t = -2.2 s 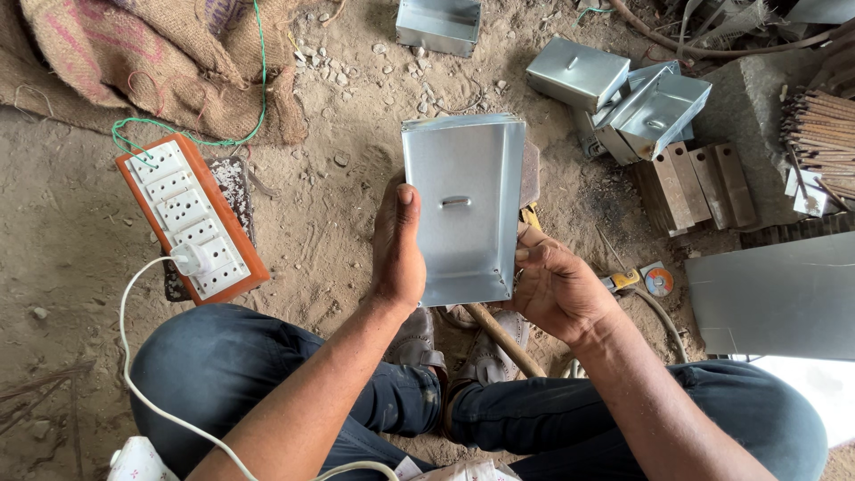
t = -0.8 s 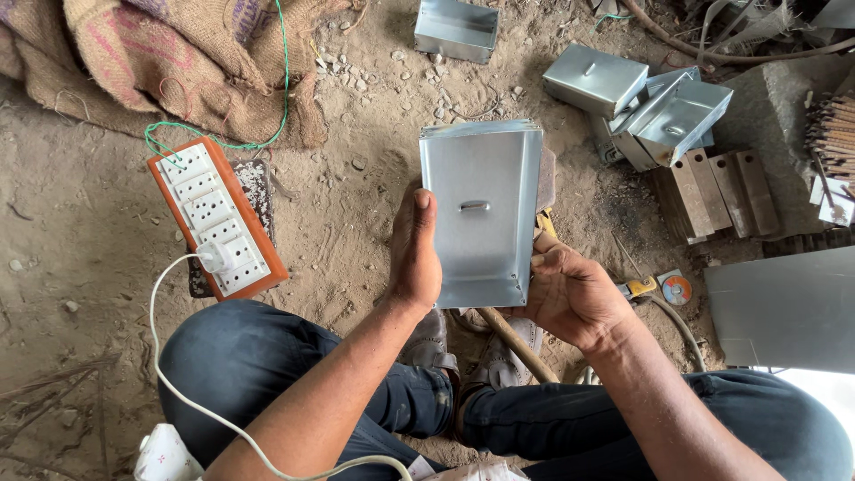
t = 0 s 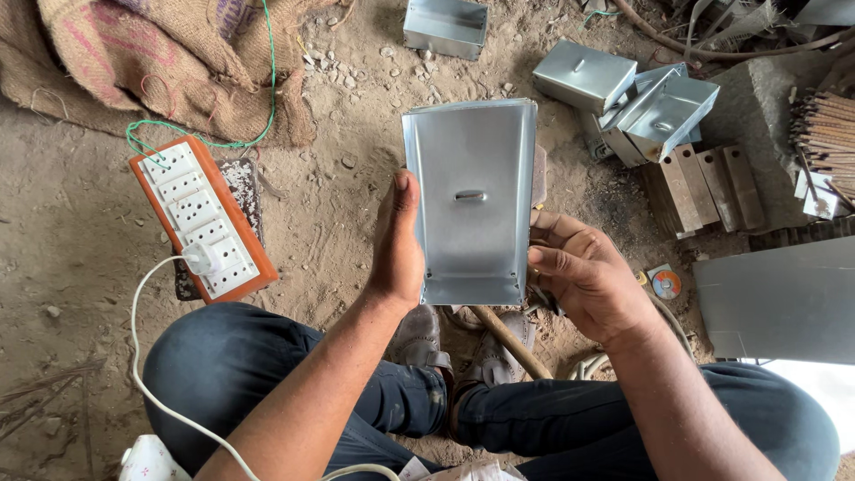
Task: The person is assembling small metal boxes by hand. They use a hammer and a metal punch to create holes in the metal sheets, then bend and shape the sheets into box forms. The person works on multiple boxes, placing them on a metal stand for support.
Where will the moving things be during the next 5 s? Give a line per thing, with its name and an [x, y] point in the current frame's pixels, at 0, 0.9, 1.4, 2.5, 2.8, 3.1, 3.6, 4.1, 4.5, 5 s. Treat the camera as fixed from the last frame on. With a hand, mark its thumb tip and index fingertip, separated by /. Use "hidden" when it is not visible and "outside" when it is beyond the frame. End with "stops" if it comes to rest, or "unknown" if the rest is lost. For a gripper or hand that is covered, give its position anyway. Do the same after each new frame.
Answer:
metal box with inner loop handle: [470, 200] [469, 205] [472, 207] [472, 206] [472, 205] [473, 204] [459, 197] [463, 196] [467, 201] [453, 199]
left hand: [404, 179]/[428, 157] [405, 181]/[432, 163] [407, 183]/[439, 171] [412, 187]/[430, 152] [410, 186]/[429, 150] [416, 192]/[433, 153] [390, 175]/[418, 153] [394, 172]/[426, 173] [401, 171]/[433, 165] [392, 175]/[422, 174]
right hand: [536, 251]/[518, 224] [535, 251]/[518, 221] [532, 256]/[512, 227] [544, 254]/[502, 227] [538, 255]/[500, 224] [531, 251]/[498, 219] [546, 235]/[549, 207] [526, 246]/[526, 214] [528, 250]/[527, 216] [578, 233]/[565, 228]

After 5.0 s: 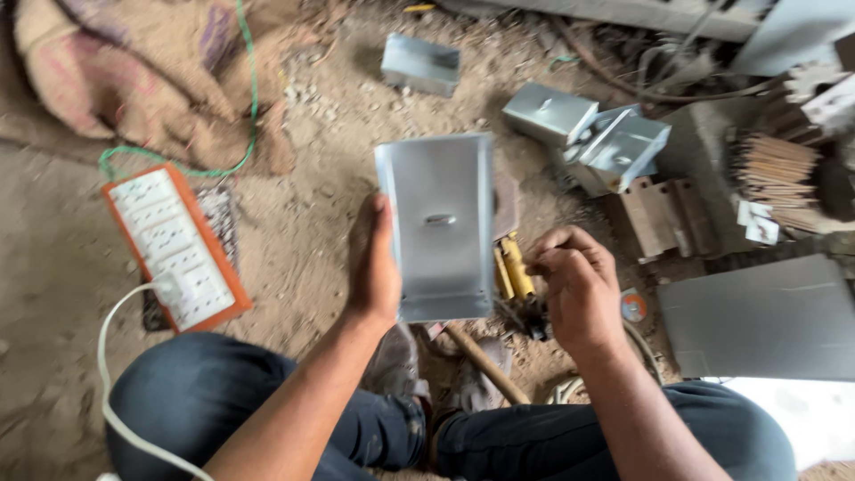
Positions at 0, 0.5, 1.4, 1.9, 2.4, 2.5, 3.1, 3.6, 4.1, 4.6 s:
metal box with inner loop handle: [438, 226] [440, 232] [439, 236] [439, 225] [446, 221] [447, 221] [460, 225] [523, 189] [656, 217] [693, 211]
left hand: [381, 203]/[408, 202] [382, 200]/[413, 198] [387, 200]/[405, 220] [384, 200]/[414, 203] [396, 197]/[421, 205] [396, 197]/[422, 203] [405, 197]/[433, 191] [382, 200]/[410, 192] [396, 201]/[432, 201] [396, 198]/[431, 199]
right hand: [554, 256]/[542, 252] [556, 265]/[550, 261] [557, 269]/[556, 242] [553, 266]/[553, 226] [551, 252]/[549, 219] [541, 245]/[538, 221] [485, 287]/[474, 251] [549, 234]/[528, 224] [663, 220]/[651, 235] [657, 212]/[650, 209]

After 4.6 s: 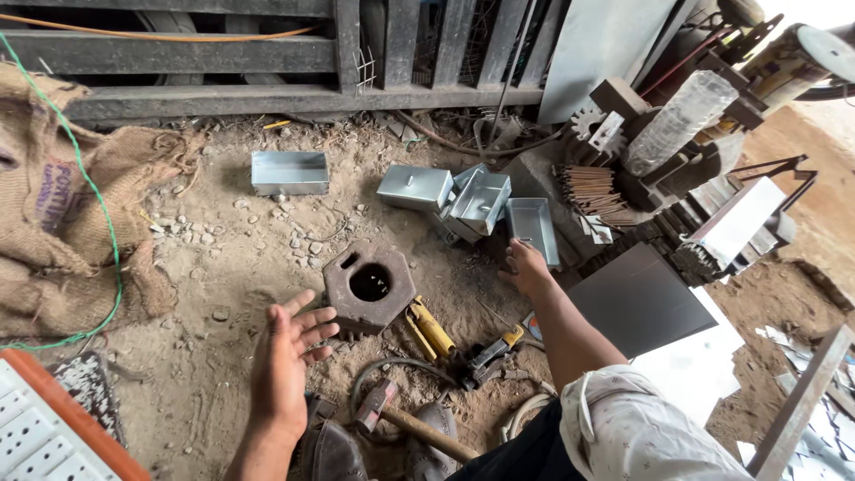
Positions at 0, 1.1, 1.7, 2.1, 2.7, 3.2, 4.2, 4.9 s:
plain open metal box: [290, 172] [290, 172] [290, 172] [290, 170] [362, 246] [360, 279] [358, 275] [352, 317]
left hand: [269, 307]/[308, 295] [283, 302]/[302, 327] [329, 341]/[317, 323] [341, 323]/[332, 308] [305, 264]/[300, 252] [327, 303]/[301, 277] [324, 270]/[267, 253] [263, 247]/[224, 230]
right hand: [511, 239]/[508, 238] [413, 220]/[414, 215] [334, 189]/[332, 161] [314, 178]/[324, 180] [426, 247]/[422, 266] [396, 299]/[403, 306] [393, 335]/[382, 299] [397, 299]/[390, 309]

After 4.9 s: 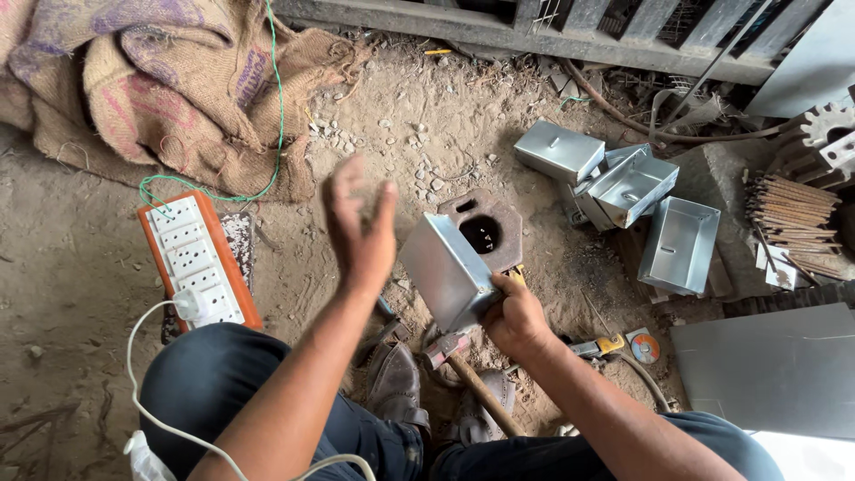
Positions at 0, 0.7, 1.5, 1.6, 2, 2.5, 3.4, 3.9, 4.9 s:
plain open metal box: [448, 271] [478, 231] [474, 241] [467, 226] [481, 231] [474, 235] [487, 187] [486, 197] [489, 187]
wooden-handled hammer: [472, 382] [472, 382] [472, 382] [472, 382] [472, 382] [472, 382] [472, 382] [481, 366] [591, 239]
left hand: [391, 182]/[362, 154] [507, 463]/[500, 434] [570, 399]/[552, 384] [530, 295]/[513, 290] [437, 259]/[471, 248] [450, 261]/[458, 266] [506, 208]/[504, 203] [491, 233]/[482, 228] [496, 224]/[491, 224]
right hand: [498, 272]/[487, 278] [475, 285]/[491, 256] [470, 307]/[480, 268] [483, 303]/[489, 261] [526, 288]/[548, 224] [514, 325]/[527, 298] [479, 382]/[477, 347] [486, 373]/[456, 336] [565, 239]/[568, 235]

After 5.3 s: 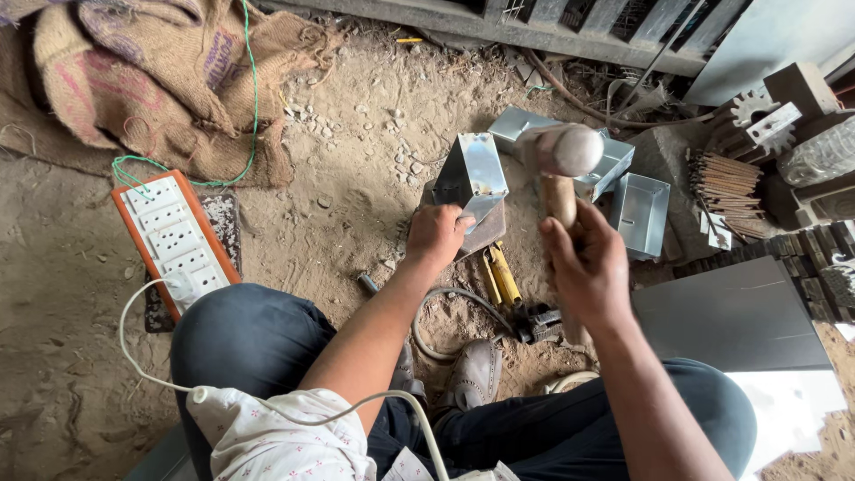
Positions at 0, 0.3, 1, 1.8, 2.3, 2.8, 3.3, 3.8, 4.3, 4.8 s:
wooden-handled hammer: [562, 220] [549, 228] [544, 236] [556, 230] [545, 240] [528, 242] [523, 237] [515, 250] [520, 246] [512, 259]
right hand: [543, 230]/[546, 211] [535, 232]/[530, 222] [530, 236]/[531, 225] [539, 238]/[540, 217] [533, 243]/[539, 218] [516, 246]/[519, 220] [509, 240]/[515, 217] [504, 256]/[508, 231] [506, 245]/[510, 222] [497, 259]/[502, 231]

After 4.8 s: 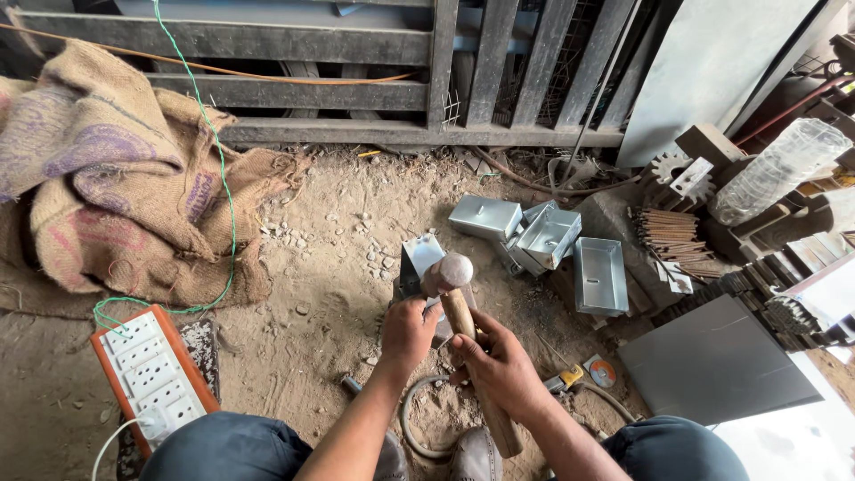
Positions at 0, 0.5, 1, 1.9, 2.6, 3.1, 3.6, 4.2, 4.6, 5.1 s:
wooden-handled hammer: [466, 337] [471, 335] [476, 336] [480, 339] [475, 336] [479, 335] [480, 333] [484, 332] [484, 332] [536, 293]
right hand: [458, 339]/[462, 311] [459, 337]/[464, 309] [463, 337]/[469, 307] [465, 336]/[470, 311] [462, 337]/[470, 309] [466, 338]/[473, 310] [463, 337]/[473, 310] [468, 335]/[476, 309] [467, 337]/[476, 308] [524, 305]/[523, 272]

